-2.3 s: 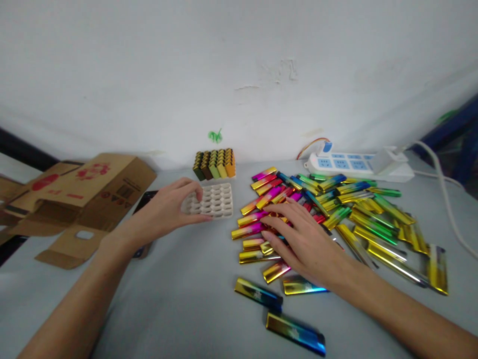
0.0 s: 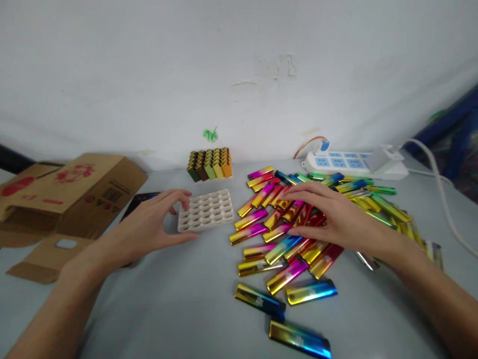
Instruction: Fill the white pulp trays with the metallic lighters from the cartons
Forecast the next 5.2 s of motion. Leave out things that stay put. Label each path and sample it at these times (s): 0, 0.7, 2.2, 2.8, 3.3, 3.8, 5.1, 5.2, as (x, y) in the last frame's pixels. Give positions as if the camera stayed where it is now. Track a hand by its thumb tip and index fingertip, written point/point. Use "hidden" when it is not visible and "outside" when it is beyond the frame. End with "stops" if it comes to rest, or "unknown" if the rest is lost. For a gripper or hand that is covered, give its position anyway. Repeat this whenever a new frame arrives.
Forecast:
white pulp tray: (206, 210) (211, 211) (217, 209) (222, 205) stops
red and gold lighter: (284, 202) (282, 203) (280, 201) (296, 210) (299, 203) (301, 204) (312, 203) (311, 203)
left hand: (198, 233)/(186, 211) (204, 230)/(191, 212) (211, 231)/(201, 202) (216, 224)/(205, 186) (216, 223)/(209, 195) stops
right hand: (288, 230)/(280, 202) (275, 222)/(267, 217) (281, 207)/(274, 190) (293, 199)/(289, 193) (290, 196)/(289, 198) (290, 196)/(289, 200) (297, 197)/(313, 218) (295, 195)/(309, 217)

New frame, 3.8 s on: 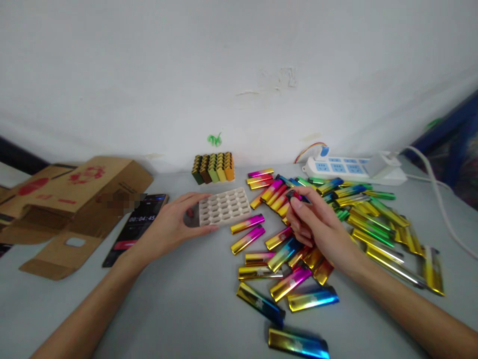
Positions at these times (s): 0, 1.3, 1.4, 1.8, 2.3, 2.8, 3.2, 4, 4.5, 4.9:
white pulp tray: (224, 207) (224, 208) (224, 208) (225, 208) (223, 209) (224, 210) (225, 207) (228, 210) (236, 218) (243, 219)
red and gold lighter: (300, 206) (312, 206) (311, 206) (271, 197) (197, 191) (193, 194) (211, 203) stops
pink and gold lighter: (247, 223) (247, 223) (247, 223) (247, 223) (247, 223) (247, 223) (247, 223) (259, 209) (293, 204) (288, 204)
left hand: (219, 225)/(213, 197) (218, 225)/(211, 197) (218, 225)/(211, 197) (216, 229)/(207, 187) (213, 229)/(203, 205) (215, 226)/(207, 203) (216, 226)/(209, 201) (219, 230)/(210, 204) (226, 239)/(218, 210) (230, 238)/(222, 216)
right hand: (290, 199)/(289, 203) (297, 200)/(312, 220) (295, 198)/(308, 220) (270, 202)/(263, 196) (197, 192)/(194, 185) (203, 198)/(198, 183) (258, 213)/(254, 215) (274, 206)/(271, 198) (289, 184)/(283, 186) (283, 190)/(277, 206)

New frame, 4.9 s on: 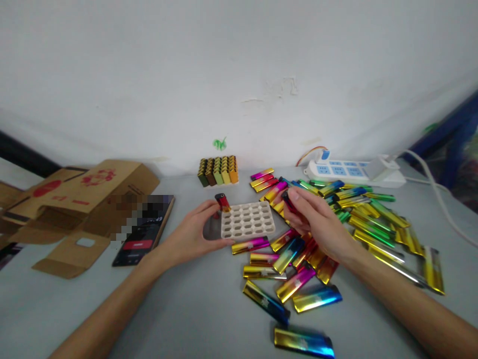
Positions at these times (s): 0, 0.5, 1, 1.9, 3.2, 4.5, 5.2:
pink and gold lighter: (292, 204) (298, 209) (290, 202) (228, 204) (224, 205) stops
pink and gold lighter: (249, 245) (249, 245) (249, 245) (249, 245) (251, 244) (288, 217) (287, 215)
right hand: (287, 191)/(281, 207) (282, 206)/(296, 224) (276, 201)/(276, 204) (231, 206)/(224, 199) (264, 250)/(262, 240) (281, 197)/(289, 233) (279, 195)/(275, 226)

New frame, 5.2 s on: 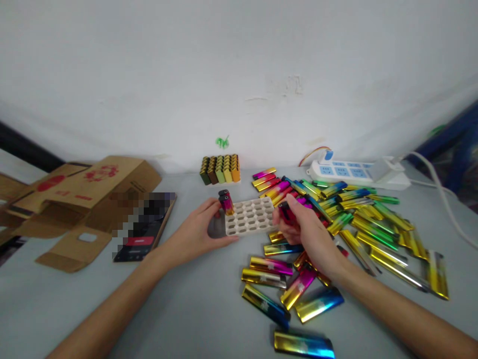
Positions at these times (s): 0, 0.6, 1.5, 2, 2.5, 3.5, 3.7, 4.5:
pink and gold lighter: (289, 214) (233, 211) (226, 209) stops
pink and gold lighter: (272, 265) (272, 265) (272, 265) (272, 265) (260, 263) (284, 200) stops
right hand: (282, 194)/(277, 225) (232, 212)/(230, 203) (224, 214)/(225, 203) (274, 251)/(276, 247) (280, 261)/(278, 255) (282, 185)/(278, 192) (278, 189)/(283, 206) (272, 197)/(274, 197)

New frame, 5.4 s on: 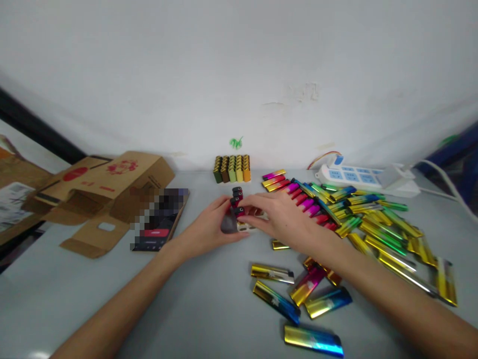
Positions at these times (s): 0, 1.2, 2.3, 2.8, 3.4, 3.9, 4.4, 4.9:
pink and gold lighter: (309, 284) (308, 286) (294, 205) (304, 201) (295, 199) (248, 215) (242, 218) (240, 220)
right hand: (239, 220)/(237, 213) (309, 290)/(306, 286) (292, 191)/(287, 204) (294, 194)/(305, 217) (293, 193)/(291, 196) (249, 221)/(245, 211) (242, 226)/(238, 213) (297, 216)/(295, 217)

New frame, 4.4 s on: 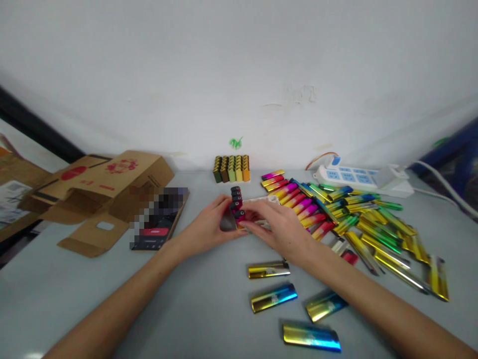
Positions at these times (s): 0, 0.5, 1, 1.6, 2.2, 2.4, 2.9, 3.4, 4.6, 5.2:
red and gold lighter: (322, 230) (322, 230) (318, 228) (310, 202) (304, 208) (305, 206) (307, 210) (280, 201) (246, 197) (246, 197)
right hand: (240, 225)/(237, 212) (295, 215)/(293, 216) (319, 229)/(319, 229) (302, 206)/(299, 201) (303, 189)/(292, 213) (298, 195)/(309, 224) (291, 203)/(306, 225) (278, 200)/(274, 199) (269, 233)/(260, 197) (271, 230)/(264, 199)

